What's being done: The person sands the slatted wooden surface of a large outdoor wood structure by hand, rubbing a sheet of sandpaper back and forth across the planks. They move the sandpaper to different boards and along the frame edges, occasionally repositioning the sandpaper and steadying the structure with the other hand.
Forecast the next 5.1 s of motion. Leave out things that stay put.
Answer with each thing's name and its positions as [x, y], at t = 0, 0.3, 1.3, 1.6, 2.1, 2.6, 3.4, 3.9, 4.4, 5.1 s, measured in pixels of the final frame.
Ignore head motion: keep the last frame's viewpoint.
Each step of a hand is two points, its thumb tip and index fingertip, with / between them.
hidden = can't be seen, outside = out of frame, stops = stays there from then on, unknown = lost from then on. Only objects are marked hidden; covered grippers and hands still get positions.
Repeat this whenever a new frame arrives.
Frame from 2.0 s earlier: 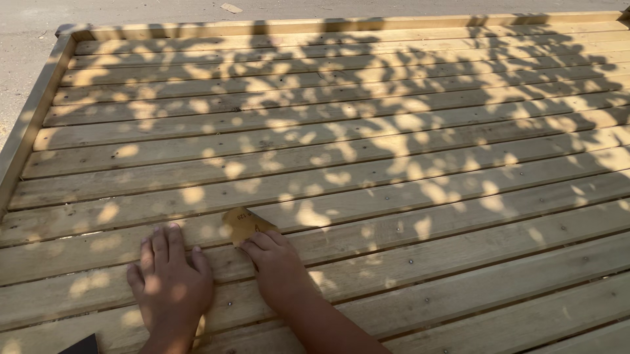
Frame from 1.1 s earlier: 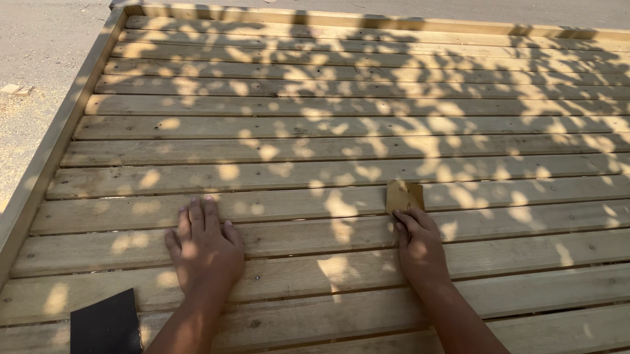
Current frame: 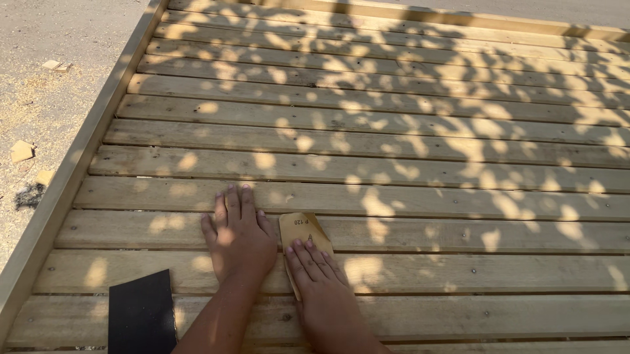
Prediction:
folded tan P120 sandpaper: [304, 243] [299, 209] [312, 190] [303, 226] [313, 248] [411, 210] [470, 229] [423, 230] [336, 228] [353, 224]
right hand: [294, 283]/[287, 242] [287, 246]/[285, 214] [301, 223]/[304, 190] [303, 267]/[293, 234] [313, 286]/[298, 245] [405, 243]/[401, 215] [447, 250]/[448, 225] [416, 259]/[415, 245] [330, 257]/[325, 241] [354, 254]/[347, 237]

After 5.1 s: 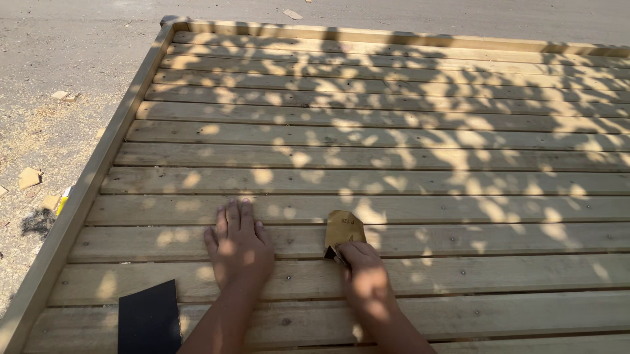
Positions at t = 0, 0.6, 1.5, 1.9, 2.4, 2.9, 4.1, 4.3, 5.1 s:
folded tan P120 sandpaper: [345, 236] [295, 236] [430, 235] [300, 238] [278, 244] [349, 228] [286, 245] [406, 237] [356, 268]
left hand: [258, 224]/[242, 200] [254, 225]/[238, 201] [254, 225]/[237, 200] [253, 224]/[236, 198] [293, 272]/[308, 246] [361, 272]/[373, 249] [304, 277]/[312, 251] [412, 273]/[423, 256] [409, 278]/[410, 254]
right hand: [346, 266]/[339, 249] [297, 267]/[292, 252] [420, 249]/[422, 243] [301, 268]/[297, 252] [308, 279]/[308, 269] [404, 257]/[412, 232] [462, 249]/[468, 228] [479, 252]/[477, 234] [463, 239]/[464, 225]

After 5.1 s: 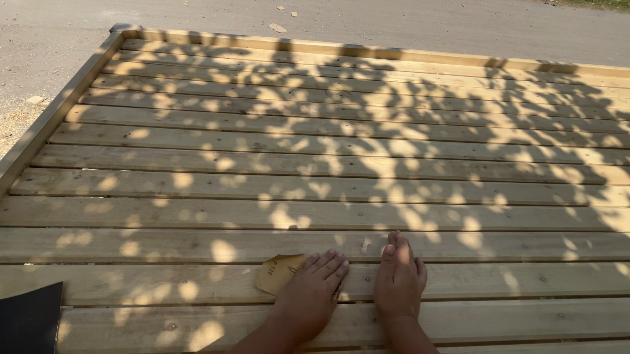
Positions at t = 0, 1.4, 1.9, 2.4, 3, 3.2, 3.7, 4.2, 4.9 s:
folded tan P120 sandpaper: [287, 276] [337, 261] [236, 283] [210, 285] [268, 278] [211, 290] [235, 282] [364, 270] [313, 299]
left hand: [339, 287]/[344, 262] [342, 295]/[355, 266] [243, 322]/[271, 285] [225, 322]/[245, 294] [276, 311]/[293, 294] [233, 318]/[251, 286] [249, 313]/[266, 289] [377, 311]/[388, 294] [309, 334]/[332, 324]
right hand: [391, 247]/[398, 234] [401, 246]/[392, 229] [396, 249]/[388, 229] [390, 251]/[383, 233] [402, 248]/[390, 231] [400, 248]/[387, 230] [401, 251]/[389, 232] [411, 254]/[390, 242] [420, 325]/[407, 308]

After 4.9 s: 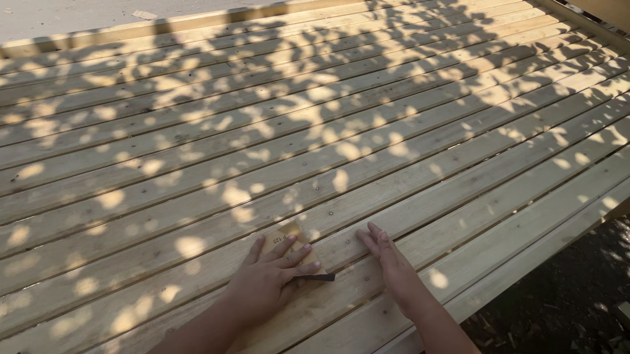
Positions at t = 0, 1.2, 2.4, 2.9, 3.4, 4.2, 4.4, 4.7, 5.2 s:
folded tan P120 sandpaper: [293, 255] [257, 281] [337, 231] [177, 305] [274, 240] [203, 272] [185, 283] [297, 247] [273, 274]
left hand: [302, 283]/[318, 266] [267, 317]/[283, 297] [346, 269]/[358, 252] [201, 325]/[215, 289] [289, 266]/[298, 242] [229, 290]/[236, 259] [215, 302]/[221, 270] [319, 271]/[325, 246] [300, 303]/[308, 278]
right hand: [385, 232]/[371, 227] [361, 226]/[364, 208] [360, 230]/[361, 212] [358, 224]/[355, 210] [347, 200]/[344, 187] [311, 204]/[303, 191] [301, 204]/[294, 190] [306, 201]/[297, 187] [306, 199]/[296, 186]

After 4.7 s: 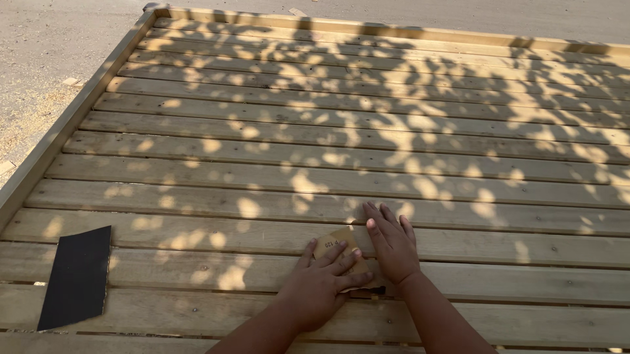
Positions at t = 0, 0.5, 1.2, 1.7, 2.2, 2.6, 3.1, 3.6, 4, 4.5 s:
folded tan P120 sandpaper: [343, 261] [310, 273] [337, 274] [220, 272] [239, 271] [355, 274] [366, 275] [344, 274] [229, 273] [266, 272]
left hand: [354, 294]/[369, 273] [322, 314]/[340, 295] [346, 310]/[365, 300] [229, 307]/[252, 296] [249, 305]/[267, 298] [360, 310]/[376, 301] [369, 315]/[386, 303] [338, 313]/[357, 300] [244, 307]/[263, 288] [279, 308]/[299, 291]
right hand: [369, 222]/[366, 205] [371, 221]/[366, 204] [383, 217]/[369, 204] [377, 220]/[367, 206] [377, 220]/[367, 206] [373, 222]/[365, 208] stops

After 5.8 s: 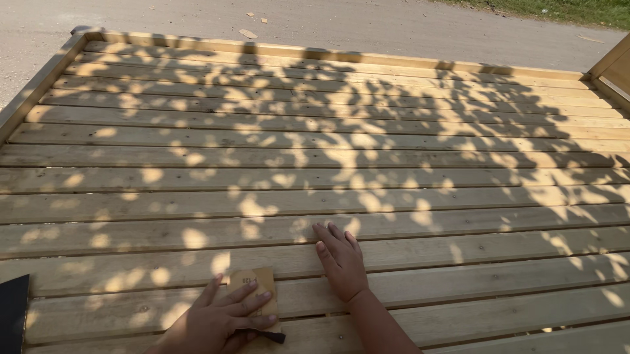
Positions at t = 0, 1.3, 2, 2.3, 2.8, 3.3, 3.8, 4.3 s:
folded tan P120 sandpaper: [252, 299] [267, 296] [314, 309] [177, 327] [261, 309] [260, 309] [176, 309] [195, 297]
left hand: [250, 341]/[267, 322] [277, 334]/[291, 316] [318, 351]/[332, 335] outside/[210, 339] [265, 348]/[281, 332] [260, 353]/[276, 336] [186, 334]/[201, 310] [206, 336]/[224, 318]
right hand: [320, 243]/[316, 226] [324, 238]/[319, 224] [323, 237]/[318, 222] [322, 242]/[313, 226] [337, 257]/[322, 244] [335, 262]/[330, 246] [323, 268]/[325, 249] [319, 260]/[319, 242]

